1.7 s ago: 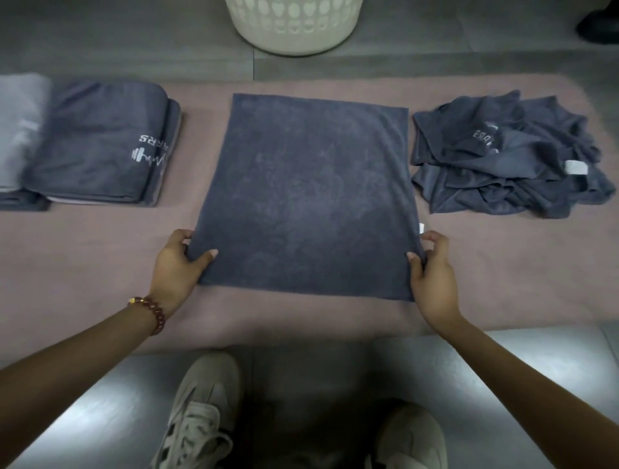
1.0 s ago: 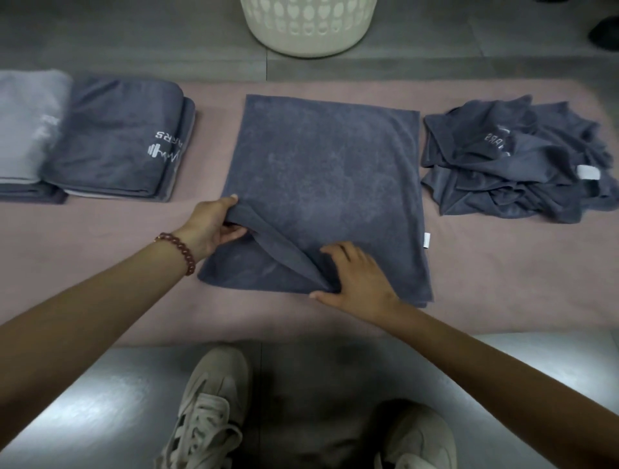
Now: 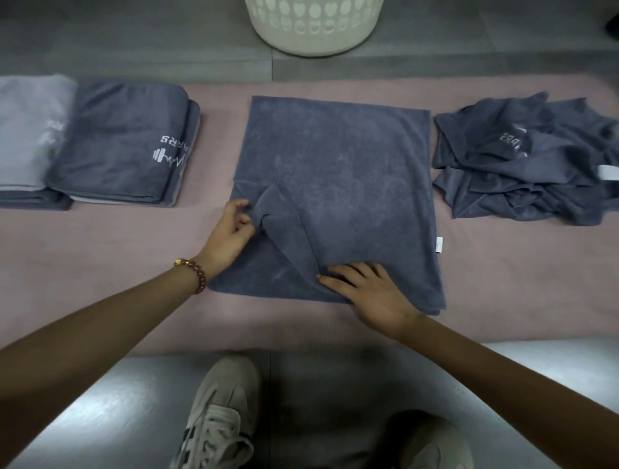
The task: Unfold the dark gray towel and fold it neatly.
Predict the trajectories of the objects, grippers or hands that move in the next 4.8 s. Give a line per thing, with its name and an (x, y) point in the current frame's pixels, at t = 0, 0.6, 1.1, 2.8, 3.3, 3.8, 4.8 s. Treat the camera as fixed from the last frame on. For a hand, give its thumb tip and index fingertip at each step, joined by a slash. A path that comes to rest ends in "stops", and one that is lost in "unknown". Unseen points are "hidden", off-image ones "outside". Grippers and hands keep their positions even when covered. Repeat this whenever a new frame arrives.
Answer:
dark gray towel with white logo: (336, 201) (332, 200) (333, 201) (335, 176) (330, 199) (331, 228) (333, 213)
left hand: (260, 225)/(249, 205) (209, 273)/(210, 278) (230, 272)/(224, 275) (218, 245)/(227, 212) (199, 252)/(221, 253) (226, 188)/(237, 184) (243, 156)/(236, 166)
right hand: (354, 296)/(322, 276) (382, 305)/(355, 280) (416, 293)/(424, 272) (408, 267)/(416, 235) unknown

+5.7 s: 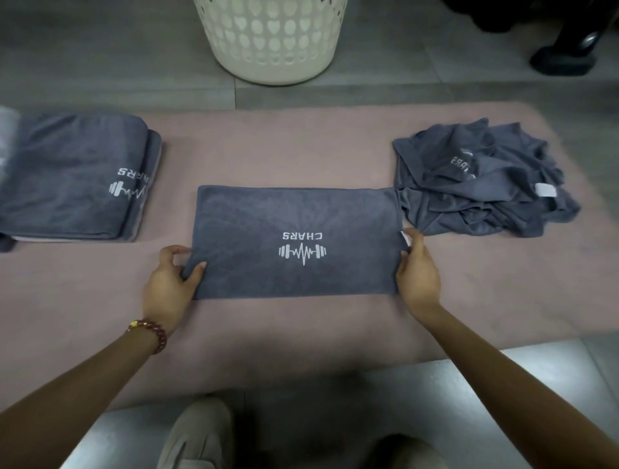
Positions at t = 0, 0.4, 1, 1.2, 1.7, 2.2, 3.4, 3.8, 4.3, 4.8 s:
dark gray towel with white logo: (298, 242) (297, 243) (302, 243) (303, 241) (305, 243) (305, 245) (348, 186) (341, 167) (324, 220) (324, 236)
left hand: (202, 262)/(185, 250) (238, 260)/(242, 235) (253, 250)/(243, 216) (252, 223)/(245, 191) (300, 200)/(292, 186) (316, 213)/(305, 198) (302, 153)/(317, 90) (293, 127)/(299, 76) (260, 237)/(275, 226) (278, 239)/(268, 219)
right hand: (408, 254)/(407, 231) (389, 258)/(393, 230) (353, 242)/(361, 220) (352, 221)/(354, 193) (365, 261)/(357, 262) (339, 300)/(343, 290) (403, 195)/(405, 149) (403, 133)/(407, 106) (359, 270)/(364, 241) (358, 240)/(381, 227)

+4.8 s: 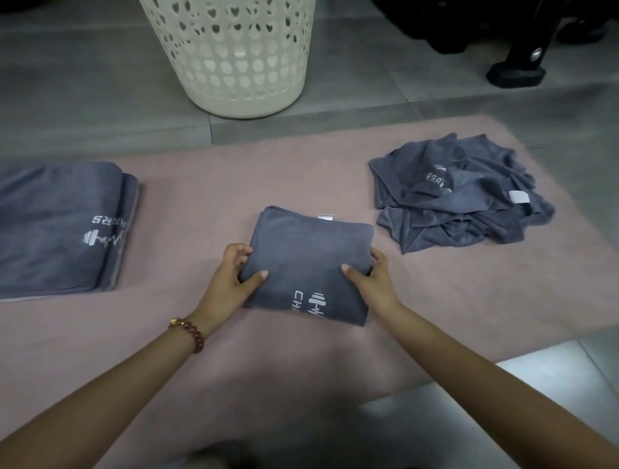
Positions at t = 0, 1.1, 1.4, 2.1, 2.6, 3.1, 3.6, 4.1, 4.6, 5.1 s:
dark gray towel with white logo: (309, 266) (307, 268) (307, 265) (307, 267) (307, 266) (276, 197) (189, 205) (191, 205) (176, 222) (178, 224)
left hand: (263, 274)/(251, 255) (265, 237)/(267, 224) (302, 275)/(301, 242) (269, 278)/(265, 244) (266, 279)/(264, 247) (205, 253)/(206, 214) (123, 293)/(124, 245) (157, 261)/(174, 228) (120, 282)/(149, 272) (241, 241)/(245, 244)
right hand: (344, 267)/(366, 250) (353, 228)/(361, 219) (303, 282)/(310, 247) (339, 286)/(351, 249) (343, 282)/(340, 253) (272, 184)/(254, 141) (210, 261)/(193, 265) (237, 244)/(217, 231) (228, 265)/(203, 257) (366, 215)/(360, 185)

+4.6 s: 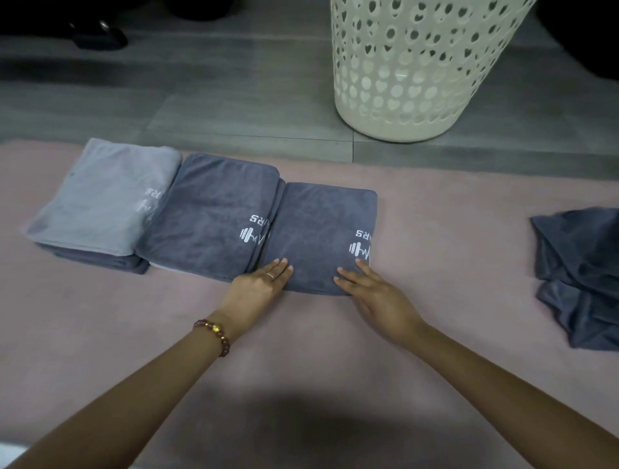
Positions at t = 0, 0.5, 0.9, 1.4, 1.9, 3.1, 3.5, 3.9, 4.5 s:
dark gray towel with white logo: (588, 259) (588, 259) outside outside (446, 322) (461, 284) (455, 321) stops
dark gray towel with white logo: hidden hidden hidden hidden outside outside outside (617, 406) (550, 320)
left hand: (263, 284)/(283, 278) (395, 282)/(391, 283) (482, 308)/(474, 305) (525, 321)/(526, 273) (527, 246)/(532, 275) (454, 228)/(430, 203) (573, 386)/(578, 316) outside (529, 253)/(544, 255)
right hand: (359, 295)/(336, 279) (546, 290)/(546, 253) outside (599, 318)/(604, 313) (538, 370)/(529, 326) outside outside outside (560, 380)/(576, 338)

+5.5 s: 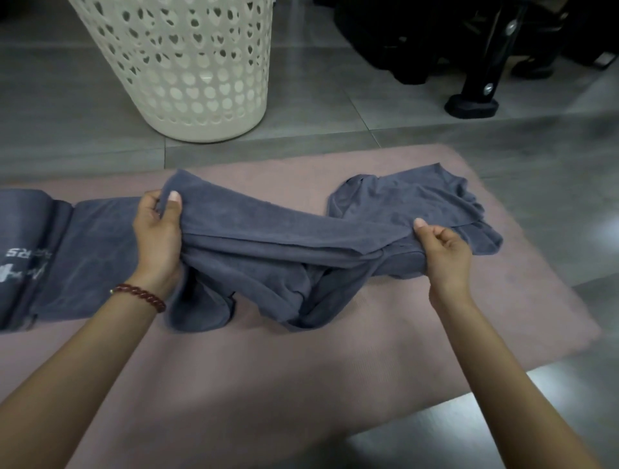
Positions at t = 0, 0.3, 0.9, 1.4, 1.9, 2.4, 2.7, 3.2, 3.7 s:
dark gray towel with white logo: (295, 247) (279, 251) (274, 269) (277, 259) (296, 245) (278, 268) (282, 268) (303, 280) (304, 283)
left hand: (172, 190)/(175, 197) (166, 194)/(169, 199) (311, 270)/(316, 249) (291, 209)/(293, 221) (199, 168)/(213, 175) (197, 194)/(204, 176) (209, 209)/(224, 205) (264, 296)/(260, 292) (251, 312)/(256, 308)
right hand: (415, 219)/(418, 232) (385, 255)/(387, 260) (335, 246)/(308, 236) (290, 328)/(285, 317) (388, 222)/(391, 224) (380, 275)/(385, 254) (361, 303)/(357, 268) (377, 293)/(378, 285) (379, 280)/(388, 266)

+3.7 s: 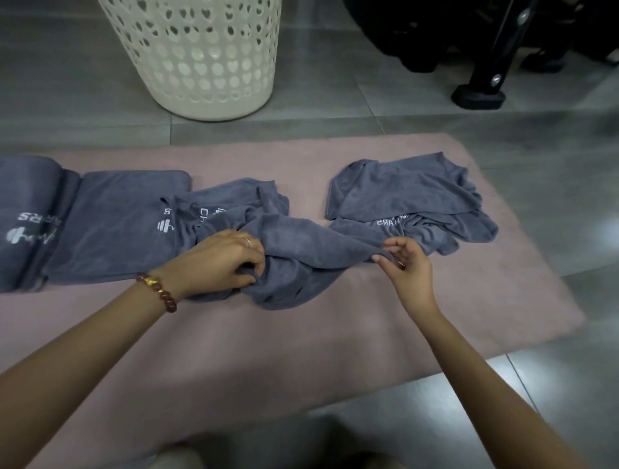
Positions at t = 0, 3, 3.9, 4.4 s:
dark gray towel with white logo: (305, 257) (290, 231) (283, 212) (291, 230)
left hand: (253, 282)/(257, 278) (193, 177)/(191, 181) (242, 158)/(236, 164) (240, 262)/(239, 255)

